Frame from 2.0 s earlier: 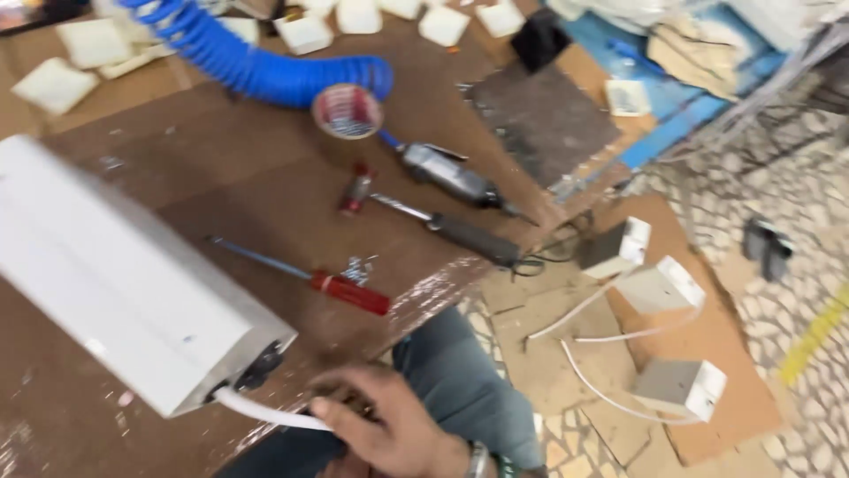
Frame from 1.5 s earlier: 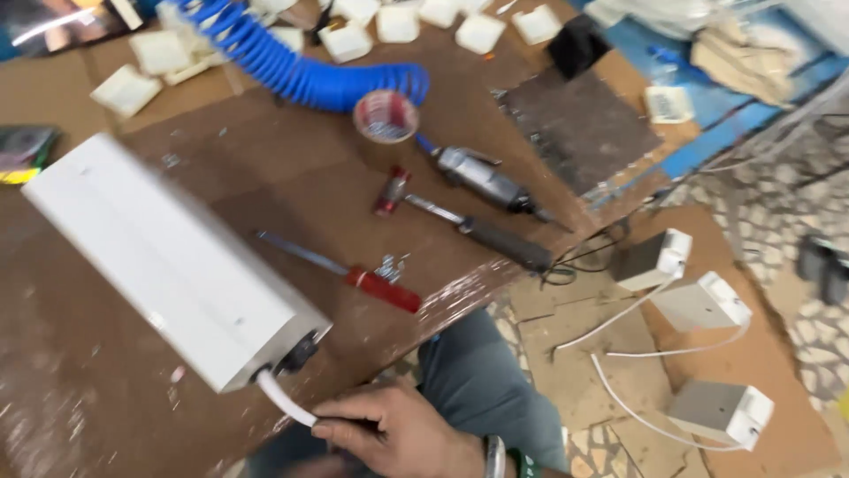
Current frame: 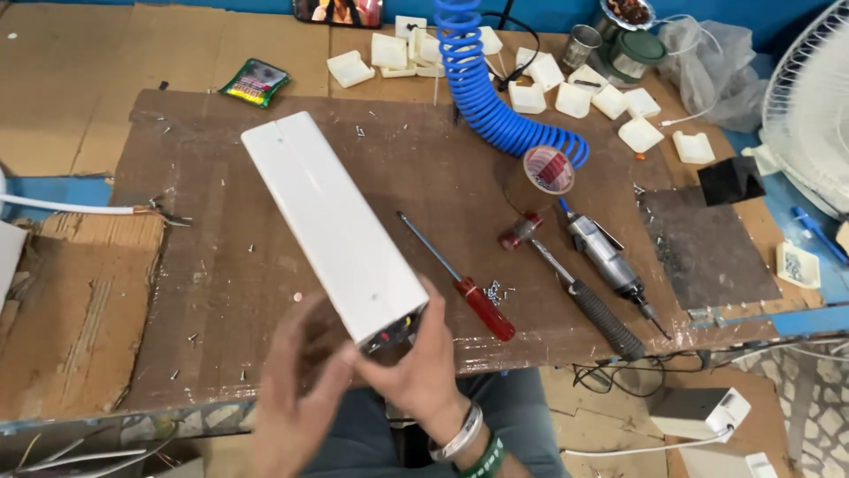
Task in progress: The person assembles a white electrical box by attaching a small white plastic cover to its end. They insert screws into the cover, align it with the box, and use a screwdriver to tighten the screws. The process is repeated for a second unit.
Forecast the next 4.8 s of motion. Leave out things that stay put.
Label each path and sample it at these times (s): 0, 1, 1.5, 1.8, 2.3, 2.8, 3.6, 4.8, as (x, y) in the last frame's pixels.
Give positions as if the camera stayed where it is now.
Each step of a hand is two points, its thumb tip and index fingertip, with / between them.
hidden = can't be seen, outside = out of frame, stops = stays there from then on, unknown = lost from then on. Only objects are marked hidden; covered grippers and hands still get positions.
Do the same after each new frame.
small white plastic cover: (639, 134) (639, 134) (637, 95) (656, 85) (480, 356) (428, 427) (422, 404) (431, 387)
right hand: (348, 350)/(415, 273) (597, 159)/(603, 152) (618, 135)/(620, 128) (613, 123)/(628, 108) (481, 403)/(490, 377) (521, 292)/(520, 276) (463, 384)/(459, 373) (462, 370)/(466, 369)

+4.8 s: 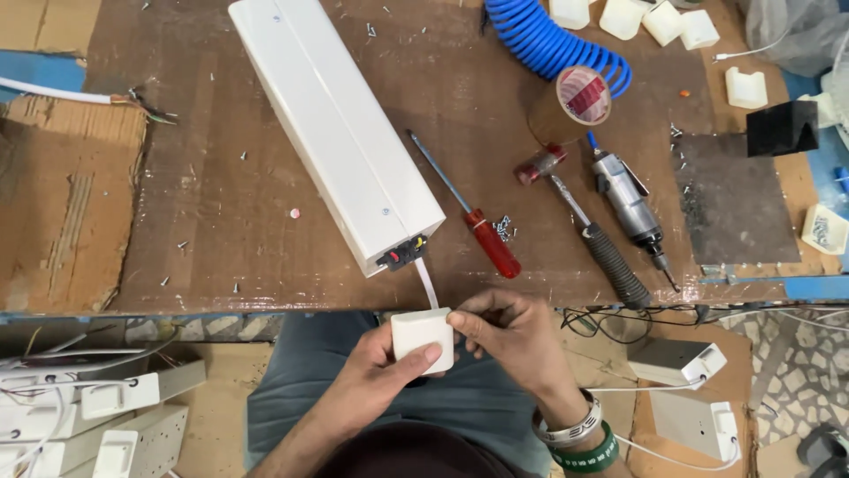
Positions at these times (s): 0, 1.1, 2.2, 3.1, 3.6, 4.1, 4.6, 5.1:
small white plastic cover: (423, 340) (425, 342) (425, 352) (428, 350) (420, 313) (424, 305) (434, 343) (435, 340)
small metal screw: (448, 313) (447, 326) (450, 320) (443, 312) (423, 275) hidden hidden hidden
small metal screw: hidden hidden hidden hidden (473, 315) (435, 341) (430, 373) (435, 365)
left hand: (435, 350)/(449, 327) (438, 352)/(444, 326) (426, 351)/(443, 332) (419, 349)/(432, 332) (407, 322)/(425, 309) (412, 318)/(430, 305) (418, 343)/(433, 331) (429, 376)/(435, 333)
right hand: (456, 319)/(460, 318) (454, 335)/(456, 328) (462, 324)/(455, 308) (520, 240)/(515, 226) (483, 319)/(489, 304) (441, 346)/(446, 333) (456, 332)/(458, 300) (457, 320)/(452, 298)

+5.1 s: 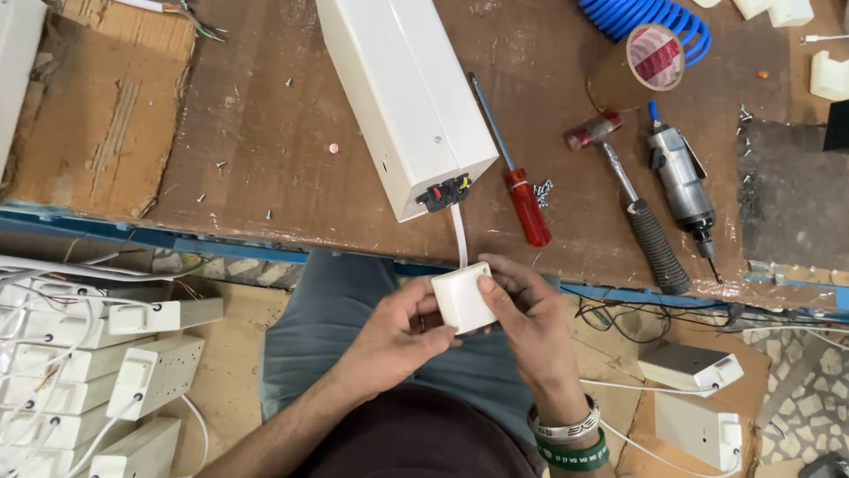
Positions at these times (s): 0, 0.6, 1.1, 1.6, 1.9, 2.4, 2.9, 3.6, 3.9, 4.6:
small white plastic cover: (466, 297) (477, 289) (453, 302) (433, 293) (432, 286) (436, 262) (431, 252) (466, 233) (467, 215) (447, 193)
red-handled screwdriver: (516, 179) (516, 179) (516, 179) (516, 179) (521, 183) (563, 274) (540, 373) (556, 368) (556, 355) (552, 341)
small metal screw: hidden hidden hidden hidden hidden hidden (454, 243) (487, 238) (490, 219) (482, 197)
small metal screw: (459, 325) (466, 317) (441, 334) hidden hidden hidden hidden hidden hidden hidden
left hand: (453, 335)/(462, 294) (450, 321)/(465, 307) (412, 271)/(472, 321) (413, 274)/(452, 296) (412, 272)/(451, 289) (417, 256)/(449, 264) (416, 246)/(444, 252) (455, 240)/(459, 241) (460, 228)/(464, 220) (442, 200)/(458, 205)
right hand: (488, 283)/(483, 262) (508, 272)/(494, 255) (479, 290)/(477, 260) (515, 235)/(547, 215) (527, 223)/(546, 204) (567, 312)/(552, 299) (553, 406)/(559, 373) (575, 384)/(560, 372) (566, 375)/(561, 351) (551, 365)/(567, 349)

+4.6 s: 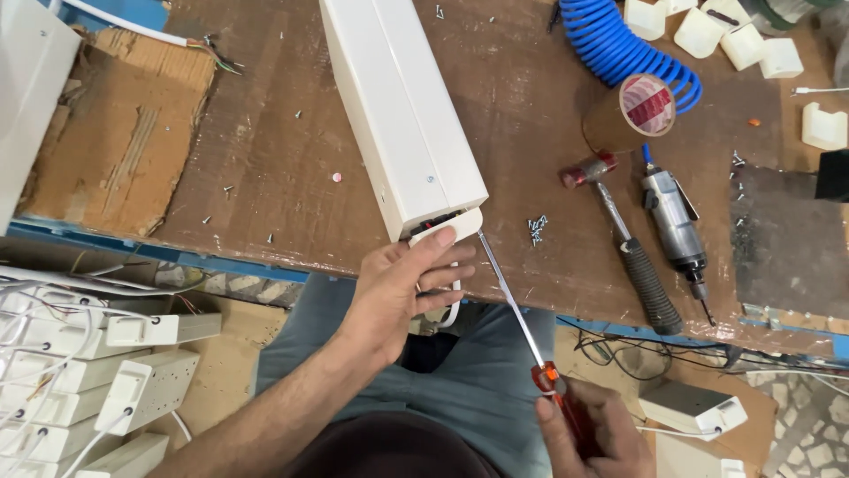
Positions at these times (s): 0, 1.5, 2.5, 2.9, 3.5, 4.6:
red-handled screwdriver: (547, 377) (542, 389) (541, 391) (537, 388) (539, 389) (499, 396)
left hand: (442, 235)/(457, 239) (431, 240)/(453, 250) (412, 242)/(444, 245) (407, 241)/(438, 242) (410, 246)/(440, 250) (407, 245)/(437, 243)
right hand: (544, 401)/(561, 385) (555, 382)/(527, 384) (568, 396)/(524, 390) (562, 394)/(527, 399) (554, 393)/(535, 401) (498, 409)/(501, 398)

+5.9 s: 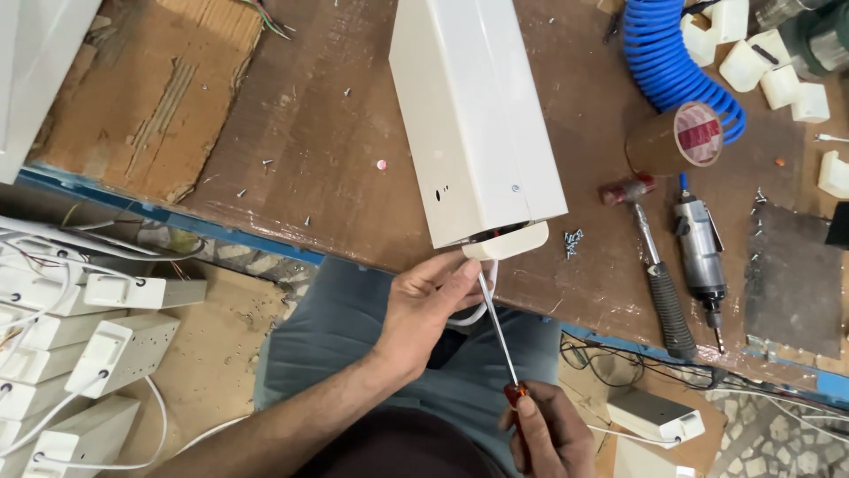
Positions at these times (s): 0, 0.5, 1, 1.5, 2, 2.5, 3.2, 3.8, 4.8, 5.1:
small white plastic cover: (507, 243) (505, 238) (509, 239) (505, 240) (500, 237) (503, 236) (501, 231) (501, 230) (494, 228) (484, 224)
red-handled screwdriver: (517, 394) (521, 388) (531, 394) (523, 394) (517, 394) (513, 395) (509, 397) (500, 399) (490, 399) (486, 397)
small metal screw: (478, 268) (477, 257) (478, 259) (476, 260) (471, 258) (475, 260) (469, 254) (466, 251) (458, 249) (448, 244)
left hand: (468, 268)/(482, 251) (453, 246)/(481, 241) (458, 251)/(481, 250) (458, 254)/(479, 243) (452, 254)/(474, 246) (465, 262)/(487, 264) (468, 259)/(482, 257) (469, 256)/(479, 254) (462, 258)/(468, 245) (460, 257)/(465, 242)
right hand: (529, 402)/(515, 395) (532, 396)/(517, 387) (538, 403)/(528, 393) (531, 405)/(521, 394) (516, 403)/(523, 387) (517, 406)/(517, 396) (507, 413)/(515, 399) (508, 416)/(509, 397) (501, 415)/(470, 410) (505, 415)/(466, 415)

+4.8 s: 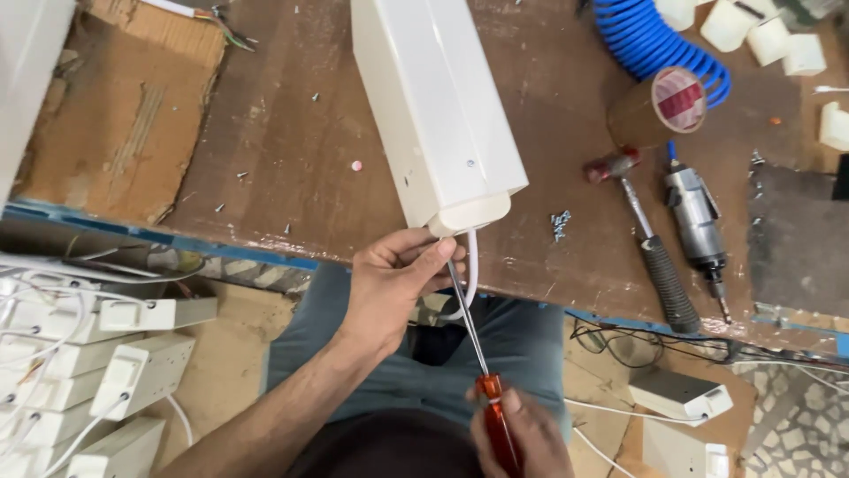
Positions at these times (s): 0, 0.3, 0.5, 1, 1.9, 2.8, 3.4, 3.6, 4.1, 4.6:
red-handled screwdriver: (490, 386) (483, 384) (480, 381) (552, 391) (550, 386) (554, 398) (547, 399) (550, 399) (553, 401) (547, 396)
small metal screw: hidden hidden hidden (512, 227) (513, 230) (522, 243) (505, 245) (501, 249) (499, 249) (490, 242)
left hand: (443, 247)/(450, 234) (440, 246)/(446, 231) (441, 248)/(446, 231) (481, 231)/(475, 211) (476, 237)/(479, 220) (503, 247)/(523, 253) (495, 241)/(512, 243) (494, 242)/(510, 244) (490, 243)/(506, 249) (503, 260)/(508, 247)
right hand: (500, 401)/(470, 399) (503, 400)/(464, 403) (493, 385)/(487, 366) (556, 408)/(544, 393) (555, 402)/(537, 390) (557, 414)/(536, 402) (552, 413)/(539, 406) (555, 417)/(545, 400) (560, 417)/(548, 402) (546, 417)/(547, 395)

